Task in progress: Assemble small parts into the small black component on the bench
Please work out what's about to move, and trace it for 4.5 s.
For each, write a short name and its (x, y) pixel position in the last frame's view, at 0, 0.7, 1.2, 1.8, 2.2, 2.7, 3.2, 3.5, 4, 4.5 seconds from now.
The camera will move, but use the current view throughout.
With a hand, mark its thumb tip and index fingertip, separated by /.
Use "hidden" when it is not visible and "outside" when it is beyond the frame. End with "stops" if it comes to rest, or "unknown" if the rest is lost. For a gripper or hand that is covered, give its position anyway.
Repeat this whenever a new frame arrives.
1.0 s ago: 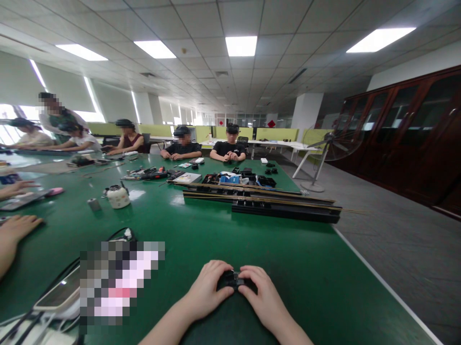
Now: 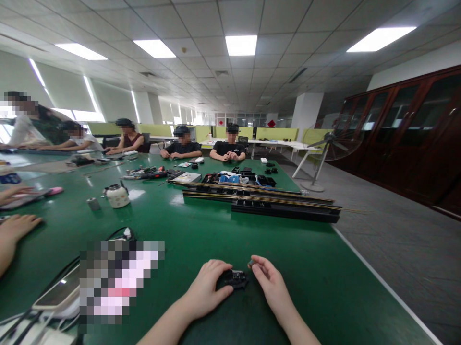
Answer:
small gray scroll wheel: (250, 265) (256, 259) (257, 259) (256, 259) (253, 262) (237, 280) stops
left hand: (228, 289)/(233, 270) (227, 289)/(234, 272) (225, 289)/(234, 272) (225, 289)/(234, 272) (225, 289)/(234, 271) (225, 287)/(232, 271) (228, 285)/(234, 267) (226, 281)/(233, 265) (225, 280)/(233, 267) unknown
right hand: (252, 264)/(250, 258) (259, 260)/(255, 255) (259, 259)/(257, 255) (258, 260)/(257, 255) (254, 263)/(253, 259) (237, 285)/(234, 278) (248, 275)/(241, 266) (251, 277)/(241, 266) stops

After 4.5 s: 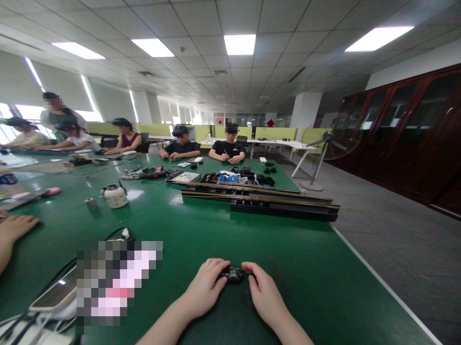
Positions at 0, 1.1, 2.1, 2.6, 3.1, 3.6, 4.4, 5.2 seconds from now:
small gray scroll wheel: (234, 276) (234, 276) (237, 281) (237, 282) (243, 273) (246, 266) (252, 259) (255, 257)
right hand: (250, 276)/(240, 266) (250, 275)/(240, 267) (239, 289)/(236, 278) (238, 288)/(235, 282) (243, 276)/(241, 270) (247, 268)/(246, 262) (254, 261)/(252, 256) (256, 258)/(255, 255)

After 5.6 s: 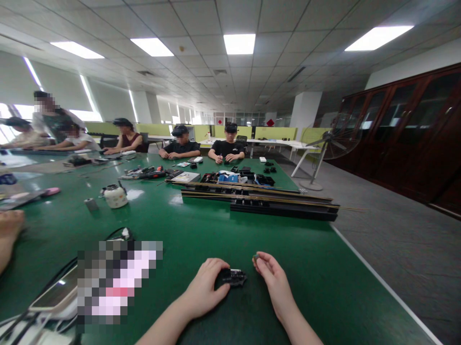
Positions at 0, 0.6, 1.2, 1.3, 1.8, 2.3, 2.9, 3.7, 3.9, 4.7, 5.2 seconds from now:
small gray scroll wheel: (256, 256) (256, 256) (239, 272) (238, 277) (237, 279) (236, 276) (233, 277) (236, 274) (240, 280) (242, 280) (238, 284)
left hand: (223, 286)/(231, 272) (224, 286)/(232, 272) (225, 287)/(232, 272) (226, 287)/(232, 272) (228, 284)/(234, 267) (225, 284)/(233, 266) (175, 246)/(169, 238) (225, 284)/(230, 258) (229, 288)/(235, 262) (236, 292)/(239, 276) (232, 291)/(235, 269)
right hand: (258, 258)/(256, 254) (256, 259)/(257, 254) (242, 276)/(238, 268) (240, 282)/(234, 276) (248, 267)/(242, 262) (246, 270)/(241, 263) (243, 274)/(238, 265) (247, 269)/(241, 261) (250, 269)/(244, 261) (245, 284)/(240, 273) (243, 293)/(236, 282)

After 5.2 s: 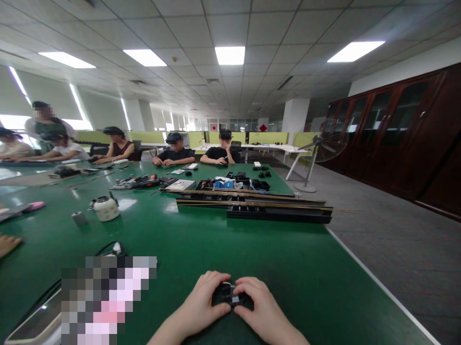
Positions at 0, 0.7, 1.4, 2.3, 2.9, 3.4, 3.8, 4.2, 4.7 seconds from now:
small gray scroll wheel: (235, 299) (241, 279) (248, 267) (252, 266) (251, 267) (242, 275) (235, 288) (230, 296) (231, 296)
left hand: (230, 307)/(232, 283) (220, 311)/(227, 288) (215, 305)/(225, 285) (221, 303)/(227, 284) stops
right hand: (240, 308)/(233, 297) (240, 285)/(242, 277) (249, 272)/(249, 264) (254, 269)/(253, 262) (254, 271)/(253, 263) (242, 281)/(242, 272) (236, 295)/(233, 286) (232, 303)/(227, 294) (234, 305)/(228, 295)

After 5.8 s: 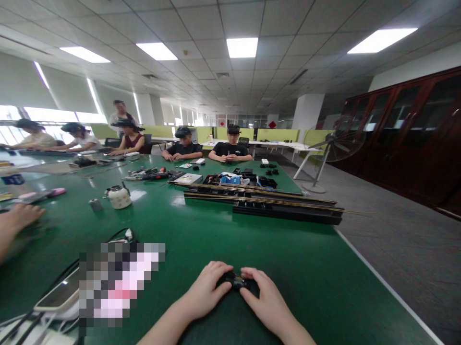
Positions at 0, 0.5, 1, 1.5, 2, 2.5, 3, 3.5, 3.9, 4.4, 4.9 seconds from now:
small gray scroll wheel: (238, 281) (239, 281) (238, 281) (238, 281) (241, 286) (242, 283) (246, 275) (251, 269) (254, 267) (257, 265) (260, 262)
left hand: (229, 285)/(235, 271) (229, 284)/(235, 270) (229, 285)/(235, 270) (229, 285)/(235, 270) (232, 294)/(236, 271) stops
right hand: (244, 290)/(240, 272) (245, 290)/(240, 273) (245, 289)/(240, 273) (245, 290)/(240, 275) (244, 293)/(240, 286) (245, 292)/(242, 284) (248, 280)/(245, 275) (251, 274)/(251, 270) (253, 270)/(255, 267) (258, 266)/(259, 262) (261, 264)/(262, 259)

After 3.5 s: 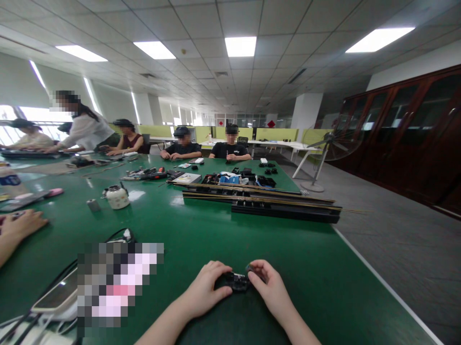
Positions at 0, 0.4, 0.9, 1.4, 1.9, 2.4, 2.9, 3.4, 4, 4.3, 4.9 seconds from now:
small gray scroll wheel: (249, 267) (251, 265) (255, 264) (257, 261) (258, 259) (257, 258) (258, 258) (257, 259) (255, 259) (253, 261) (241, 277)
right hand: (248, 273)/(248, 268) (250, 268)/(252, 266) (255, 265)/(256, 261) (258, 263)/(259, 258) (260, 261)/(259, 256) (259, 260)/(258, 256) (260, 261)/(258, 256) (259, 260)/(257, 256) (257, 262)/(256, 256) (253, 265)/(253, 259) (242, 283)/(239, 275)

